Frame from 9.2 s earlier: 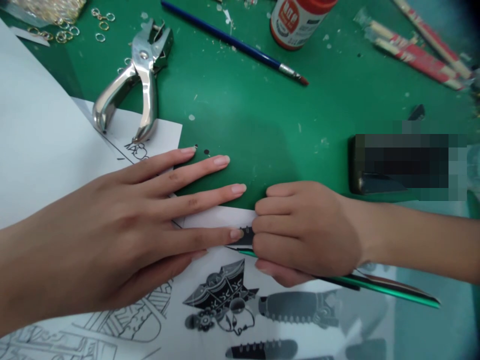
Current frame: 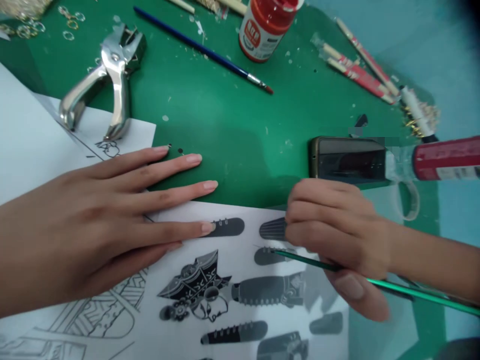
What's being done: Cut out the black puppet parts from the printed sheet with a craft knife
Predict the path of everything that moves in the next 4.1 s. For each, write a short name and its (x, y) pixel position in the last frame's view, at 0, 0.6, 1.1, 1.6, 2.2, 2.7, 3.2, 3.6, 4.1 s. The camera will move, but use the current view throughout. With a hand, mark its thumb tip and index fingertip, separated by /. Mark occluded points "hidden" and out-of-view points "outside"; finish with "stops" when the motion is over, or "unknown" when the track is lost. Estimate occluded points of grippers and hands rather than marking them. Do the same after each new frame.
green craft knife: (375, 283) (310, 291) (309, 284) (311, 288) (307, 298) (304, 297) (314, 297) (439, 344) (363, 282)
right hand: (332, 275)/(285, 249) (268, 262)/(234, 248) (266, 263)/(232, 248) (259, 262)/(230, 246) (256, 262)/(237, 248) (263, 262)/(236, 250) (260, 261)/(237, 247) (367, 296)/(296, 264) (360, 260)/(309, 242)

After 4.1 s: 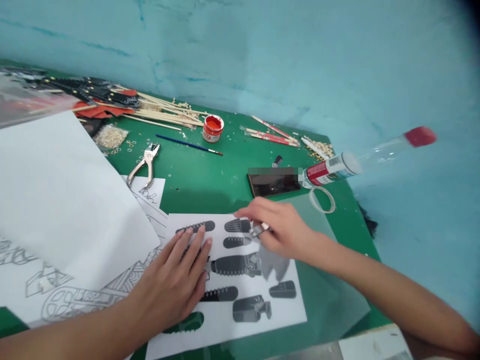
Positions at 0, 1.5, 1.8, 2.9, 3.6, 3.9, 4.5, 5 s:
green craft knife: (259, 231) (238, 246) stops
left hand: (206, 271)/(211, 241) (207, 297)/(218, 267) (204, 298)/(217, 269) (201, 296)/(215, 274) (207, 288)/(217, 258) stops
right hand: (260, 223)/(235, 218) (236, 229)/(217, 226) stops

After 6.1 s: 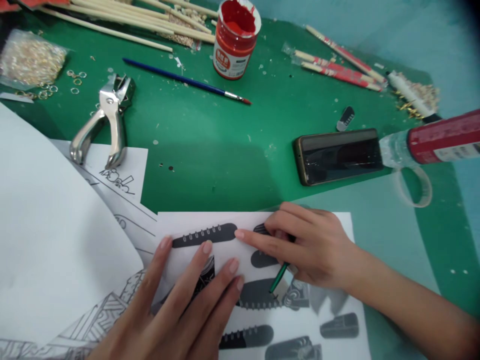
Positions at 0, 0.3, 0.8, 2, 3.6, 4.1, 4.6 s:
right hand: (271, 236)/(240, 230) (271, 238)/(240, 231) (274, 238)/(241, 230) (274, 236)/(240, 230) (263, 241)/(240, 232) (263, 246)/(239, 233) (270, 240)/(239, 232)

